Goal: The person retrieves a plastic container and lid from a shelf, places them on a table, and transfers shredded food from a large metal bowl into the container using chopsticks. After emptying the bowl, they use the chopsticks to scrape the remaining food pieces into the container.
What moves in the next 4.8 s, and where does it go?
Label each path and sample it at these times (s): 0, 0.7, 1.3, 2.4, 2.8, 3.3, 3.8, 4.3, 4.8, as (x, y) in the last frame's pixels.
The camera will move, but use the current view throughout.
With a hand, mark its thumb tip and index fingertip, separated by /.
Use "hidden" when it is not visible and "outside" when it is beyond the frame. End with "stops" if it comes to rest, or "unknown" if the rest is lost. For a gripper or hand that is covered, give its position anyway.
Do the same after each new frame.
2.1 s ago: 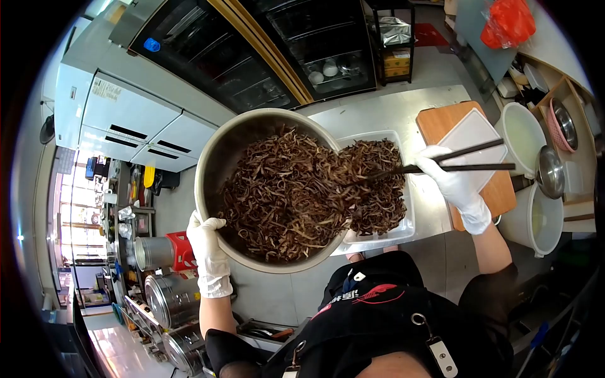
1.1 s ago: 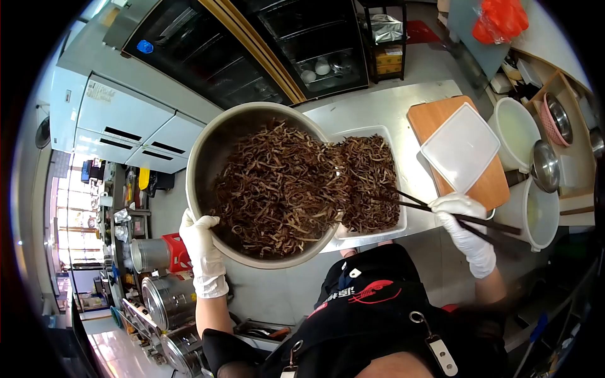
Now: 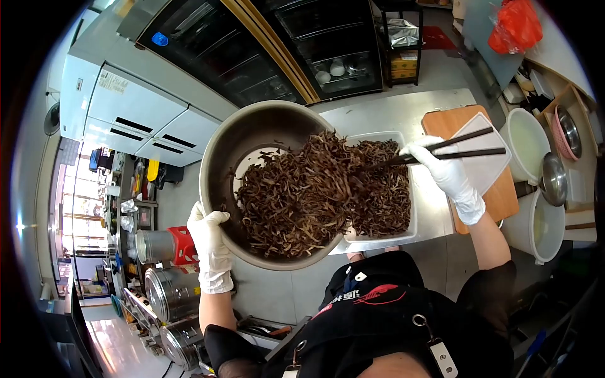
pair of long dark chopsticks: (431, 153) (406, 253) (367, 157) (445, 196) (437, 180) (453, 201) (417, 251) (423, 239) (435, 194)
brown shredded food: (317, 194) (324, 194) (320, 199) (335, 199) (334, 196) (337, 195) (333, 195) (340, 192) (339, 188)
right hand: (412, 150)/(407, 153) (395, 248)/(395, 245) (348, 163)/(347, 161) (428, 191)/(428, 189) (428, 174)/(428, 173) (444, 199)/(447, 193) (407, 235)/(408, 230) (409, 229)/(412, 223) (426, 192)/(427, 183)

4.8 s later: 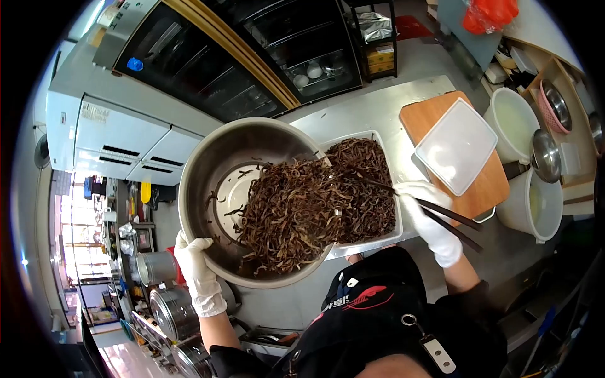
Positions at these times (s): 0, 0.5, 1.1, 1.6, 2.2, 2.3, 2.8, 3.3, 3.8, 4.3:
pair of long dark chopsticks: (412, 199) (365, 252) (397, 212) (410, 212) (389, 195) (391, 191) (415, 216) (433, 259) (374, 275) (404, 287)
brown shredded food: (312, 204) (312, 206) (318, 202) (316, 199) (322, 201) (322, 201) (327, 201) (323, 208) (314, 218) (311, 224)
left hand: (206, 243)/(199, 231) (207, 241)/(199, 233) (207, 239)/(200, 232) (207, 241)/(199, 232) (207, 241)/(201, 231) (206, 241)/(199, 229) (206, 241)/(200, 227) (208, 242)/(201, 230) (211, 248)/(203, 246) (211, 250)/(203, 251)
right hand: (403, 198)/(402, 189) (349, 250)/(347, 241) (383, 207)/(385, 203) (394, 206)/(396, 200) (378, 193)/(377, 189) (381, 189)/(380, 184) (404, 205)/(406, 201) (424, 258)/(426, 253) (358, 272)/(355, 266) (387, 280)/(389, 278)

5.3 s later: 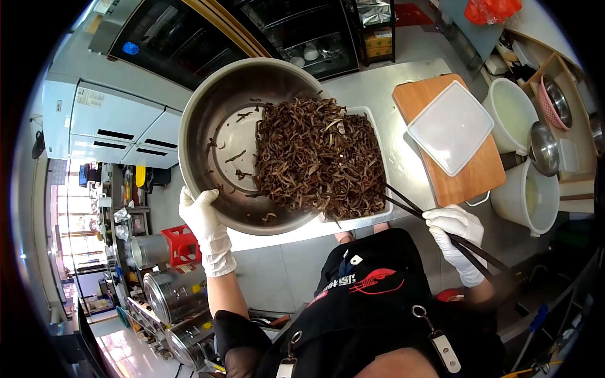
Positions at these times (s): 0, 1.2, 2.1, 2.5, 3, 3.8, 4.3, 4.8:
pair of long dark chopsticks: (439, 228) (412, 231) (403, 218) (435, 209) (385, 142) (417, 149) (377, 153) (401, 160)
right hand: (429, 227)/(433, 224) (396, 229)/(397, 223) (385, 215)/(387, 210) (426, 207)/(430, 204) (366, 145)/(365, 134) (409, 144)/(405, 138) (365, 158)/(361, 153) (390, 160)/(389, 155)

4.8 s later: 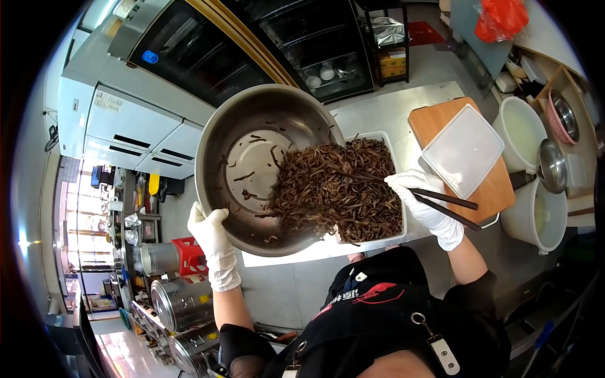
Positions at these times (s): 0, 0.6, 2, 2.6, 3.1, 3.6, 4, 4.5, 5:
pair of long dark chopsticks: (405, 189) (415, 176) (439, 180) (414, 156) (413, 153) (412, 154) (400, 154) (431, 174) (404, 163)
brown shredded food: (335, 191) (341, 181) (345, 173) (348, 168) (348, 162) (348, 167) (352, 167) stops
right hand: (394, 188)/(393, 184) (410, 174)/(407, 170) (435, 177)/(434, 172) (404, 152)/(401, 149) (404, 149)/(402, 144) (404, 152)/(399, 149) (387, 156)/(383, 150) (424, 170)/(420, 168) (394, 159)/(391, 156)

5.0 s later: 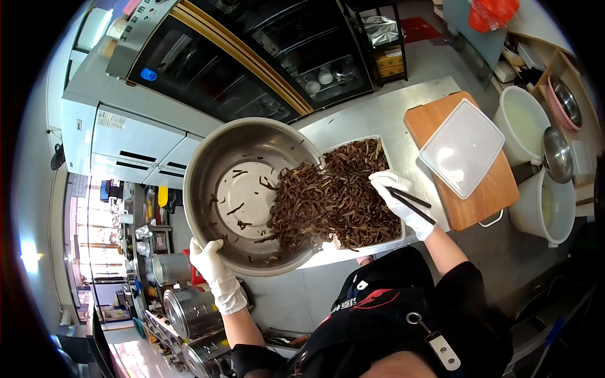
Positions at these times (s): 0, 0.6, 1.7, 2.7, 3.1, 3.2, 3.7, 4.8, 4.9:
pair of long dark chopsticks: (388, 188) (398, 186) (423, 252) (451, 247) (393, 245) (402, 244) (445, 237) (420, 250) (436, 245)
left hand: (217, 242)/(209, 236) (217, 243)/(210, 235) (219, 244)/(210, 237) (221, 246)/(214, 242) (228, 254)/(221, 250) (229, 254)/(222, 253) (225, 249)/(216, 243) (223, 247)/(214, 237) (224, 247)/(213, 237)
right hand: (377, 184)/(375, 181) (387, 184)/(384, 180) (408, 249)/(409, 245) (439, 247)/(439, 242) (375, 246)/(374, 242) (386, 244)/(386, 241) (436, 236)/(437, 234) (409, 248)/(410, 246) (426, 245)/(425, 245)

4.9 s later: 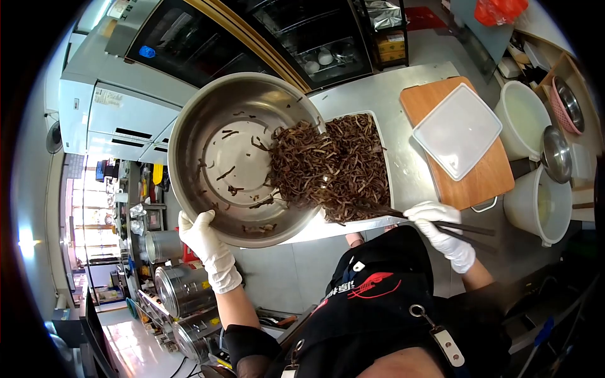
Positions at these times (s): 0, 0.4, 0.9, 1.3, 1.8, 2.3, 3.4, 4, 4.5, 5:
large metal bowl: (249, 160) (249, 161) (249, 156) (246, 146) (245, 136) stops
pair of long dark chopsticks: (425, 221) (413, 209) (423, 199) (444, 159) (373, 132) (423, 166) (411, 229) (374, 194) (416, 223) (402, 231)
brown shredded food: (330, 167) (330, 168) (330, 164) (324, 151) (319, 144) (335, 152) (338, 167) (333, 175) (345, 171) (358, 170)
left hand: (209, 214)/(199, 203) (209, 213)/(199, 203) (207, 208)/(198, 198) (206, 199)/(198, 192) (204, 191)/(196, 185) (206, 189)/(198, 182) (202, 189)/(194, 181) (206, 197)/(201, 193) (205, 195)/(194, 182) (204, 194)/(194, 184)
right hand: (415, 220)/(414, 219) (404, 210)/(397, 207) (410, 198)/(406, 201) (434, 154)/(426, 155) (366, 134)/(361, 131) (419, 160)/(414, 159) (399, 226)/(401, 220) (359, 195)/(358, 189) (406, 222)/(408, 217) (391, 226)/(390, 219)

